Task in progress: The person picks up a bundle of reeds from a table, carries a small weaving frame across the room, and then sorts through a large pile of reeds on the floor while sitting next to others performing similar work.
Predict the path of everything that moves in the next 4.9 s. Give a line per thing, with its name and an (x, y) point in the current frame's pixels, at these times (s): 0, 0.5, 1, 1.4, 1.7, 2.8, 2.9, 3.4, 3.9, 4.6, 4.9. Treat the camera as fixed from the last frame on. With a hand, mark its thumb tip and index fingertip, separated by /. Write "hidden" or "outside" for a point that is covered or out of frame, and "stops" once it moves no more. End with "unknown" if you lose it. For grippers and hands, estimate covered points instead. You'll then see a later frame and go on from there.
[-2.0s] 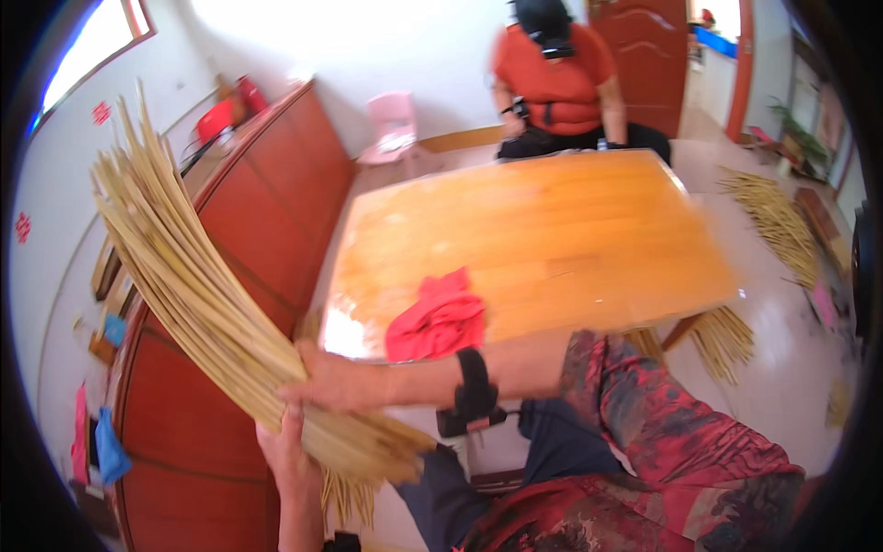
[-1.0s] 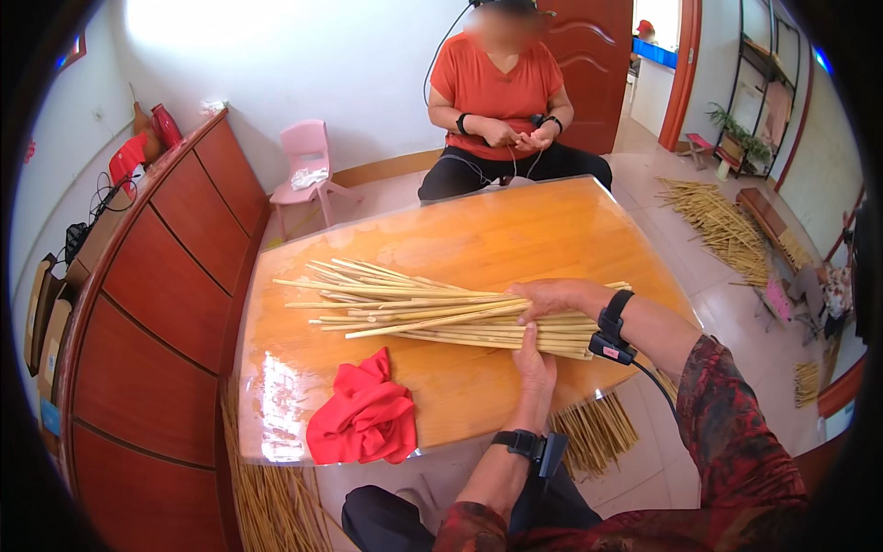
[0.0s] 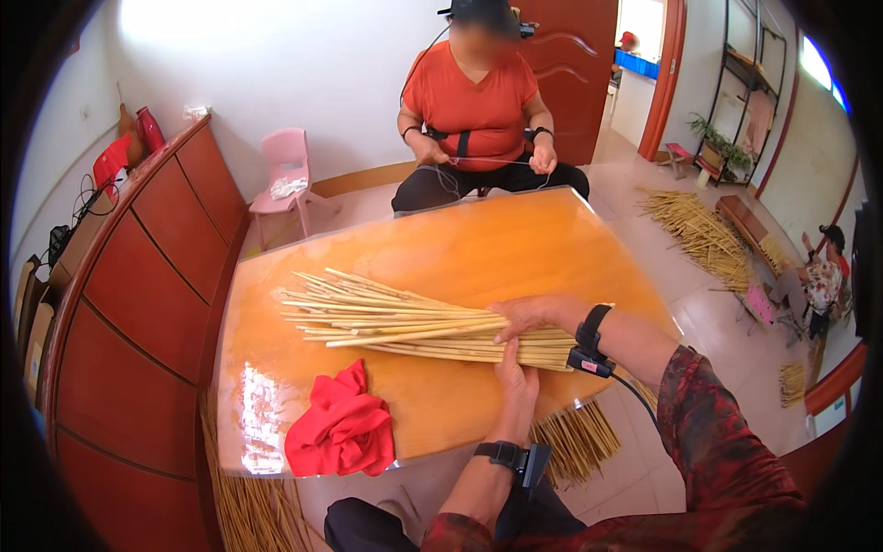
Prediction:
bundle of trimmed reeds: (448, 328) (465, 338) (466, 352) (460, 358) (357, 400) (398, 511) (399, 502) (472, 474) (408, 465) (365, 486) (365, 481)
left hand: (512, 338)/(507, 329) (504, 344)/(503, 335) (483, 366)/(493, 356) (473, 379)/(479, 366) (413, 424)/(418, 400) (422, 506)/(431, 497) (421, 497)/(432, 488) (477, 473)/(485, 469) (395, 443)/(393, 440) (358, 457)/(349, 450) (361, 478)/(344, 466)
right hand: (497, 343)/(490, 316) (488, 352)/(486, 329) (473, 369)/(479, 351) (462, 383)/(468, 359) (393, 429)/(400, 381) (406, 513)/(419, 504) (404, 504)/(426, 494) (462, 471)/(476, 481) (394, 434)/(393, 438) (368, 448)/(366, 453) (378, 454)/(376, 459)

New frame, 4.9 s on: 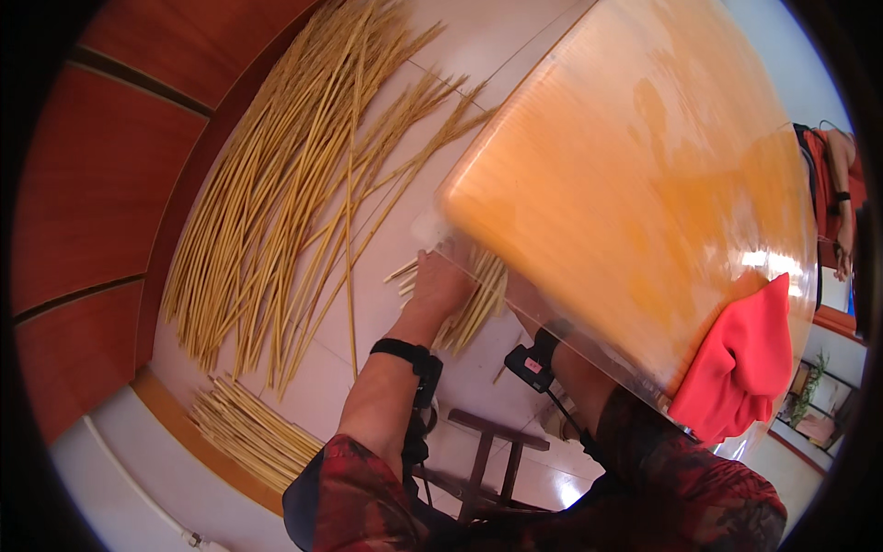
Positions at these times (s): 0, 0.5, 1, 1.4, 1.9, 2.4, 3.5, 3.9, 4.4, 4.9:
bundle of trimmed reeds: (472, 290) (463, 281) (466, 274) (497, 273) stops
left hand: (475, 285)/(464, 248) (457, 279)/(441, 261) (459, 275)/(439, 260) (446, 355)/(429, 320) (416, 529)/(412, 516) (387, 503)/(381, 485) (405, 495)/(396, 481) (397, 478)/(385, 464) outside outside
right hand: (519, 272)/(504, 270) (498, 267)/(484, 265) (489, 249)/(479, 255) (525, 300)/(521, 291) (568, 337)/(561, 334) (525, 267)/(533, 262) (522, 288)/(518, 279) (534, 373)/(527, 359) (653, 493)/(659, 477) (643, 478)/(645, 465)

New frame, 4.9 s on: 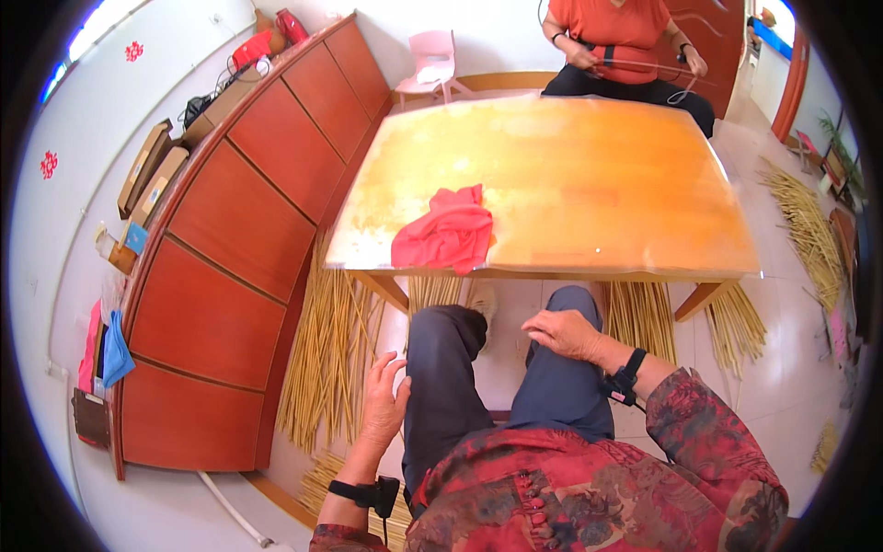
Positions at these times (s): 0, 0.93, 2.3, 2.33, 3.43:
red cloth: (446, 233) (441, 249) (365, 235) (361, 235) (381, 208)
left hand: (407, 382)/(404, 364) (408, 244)/(405, 235) (372, 250)/(361, 236) (370, 248)/(359, 232) (428, 378)/(442, 368)
right hand: (534, 337)/(529, 328) (569, 340)/(564, 333) (605, 305)/(601, 287) (609, 333)/(606, 320) (562, 521)/(560, 520)

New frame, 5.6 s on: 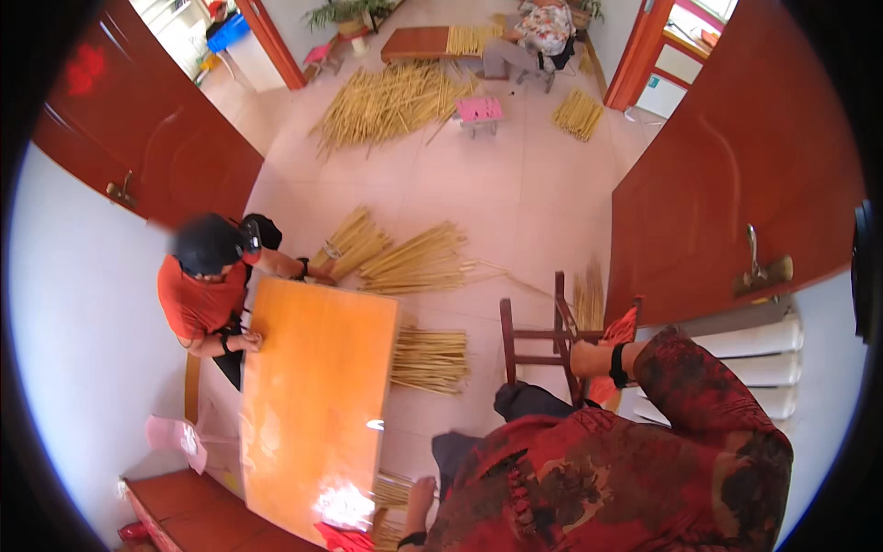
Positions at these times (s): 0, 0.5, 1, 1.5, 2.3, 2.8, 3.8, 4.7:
dark wooden folding stool with red woven seat: (568, 345) (589, 274) (584, 194) (560, 150) (564, 113) (553, 103) (509, 114) (520, 138)
small folding stool with pink woven seat: (479, 113) (479, 113) (479, 113) (479, 113) (479, 113) (479, 113) (459, 129) (516, 296)
left hand: (429, 491)/(427, 490) (456, 445)/(456, 446) (441, 336)/(443, 337) (497, 302)/(498, 310) (440, 223)/(442, 230) (457, 169)/(458, 178) (473, 149)/(472, 154) (545, 310)/(549, 318)
right hand: (576, 379)/(577, 373) (615, 297)/(616, 297) (620, 229)/(618, 230) (597, 184)/(590, 182) (593, 145)/(591, 148) (584, 134)/(579, 137) (586, 127)/(585, 132) (562, 112)/(561, 112)

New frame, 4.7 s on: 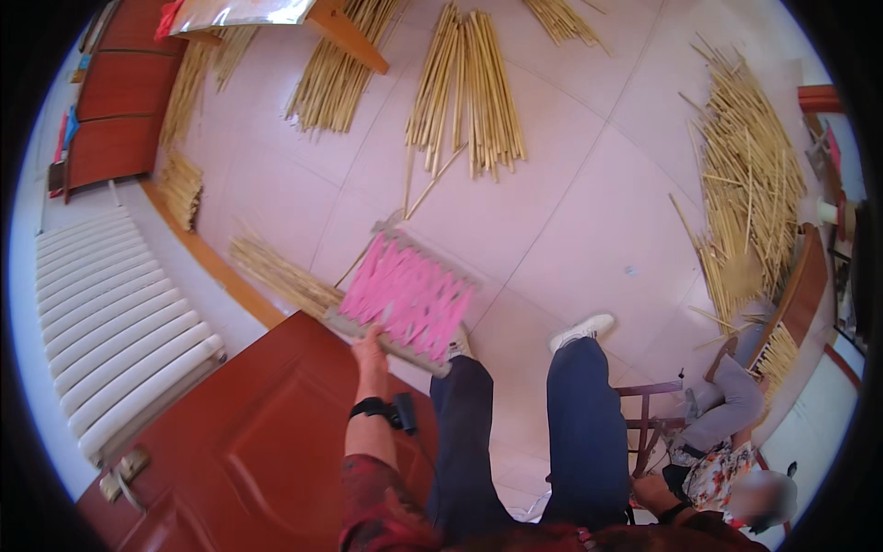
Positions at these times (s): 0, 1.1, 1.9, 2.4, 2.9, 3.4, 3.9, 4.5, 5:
dark wooden folding stool with red woven seat: (646, 428) (613, 450) (649, 444) hidden hidden hidden hidden (652, 296) (652, 296)
small folding stool with pink woven seat: (407, 297) (369, 321) hidden hidden hidden hidden hidden hidden hidden
left hand: (379, 324)/(369, 322) (384, 347)/(385, 337) (662, 316)/(661, 296) (697, 262)/(693, 251) (728, 208)/(726, 205) (742, 207)/(741, 202) (729, 205)/(735, 203) (737, 216)/(733, 208) (775, 222)/(767, 224)
right hand: (631, 490)/(632, 484) (572, 499)/(572, 495) (607, 484)/(601, 482) unknown

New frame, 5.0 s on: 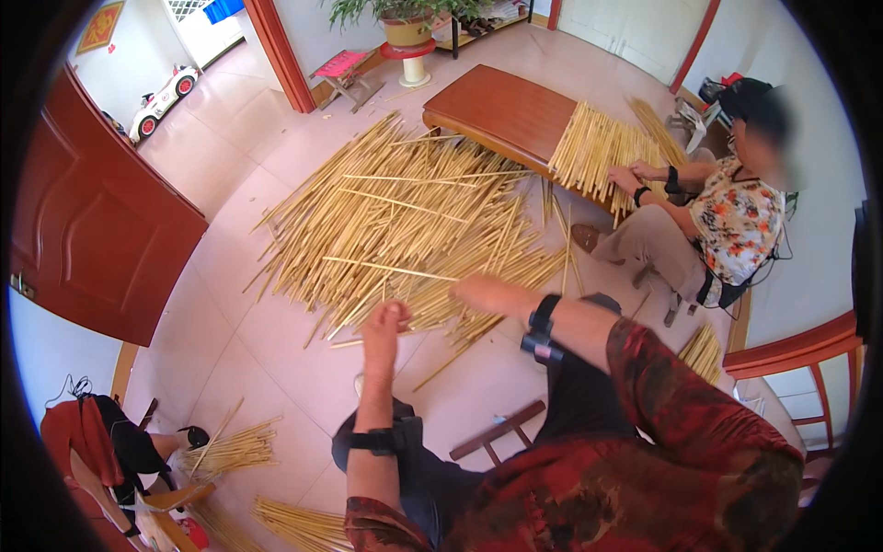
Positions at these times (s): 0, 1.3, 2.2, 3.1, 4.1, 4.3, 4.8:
long curved reed: (411, 272) (432, 301) hidden hidden hidden hidden hidden
handful of loose reeds: (566, 248) (566, 248) (576, 251) (531, 248) (491, 313) (458, 309) (435, 297)
left hand: (398, 310)/(406, 311) (435, 342)/(429, 333) (440, 350)/(431, 345) (433, 348)/(428, 340) (442, 350)/(434, 340) (440, 352)/(434, 342) (434, 355)/(427, 346)
right hand: (461, 301)/(461, 299) (525, 278)/(525, 281) (578, 281)/(591, 273) (571, 274)/(568, 274) (511, 347)/(504, 354) (482, 329)/(475, 334) (463, 314)/(460, 317)

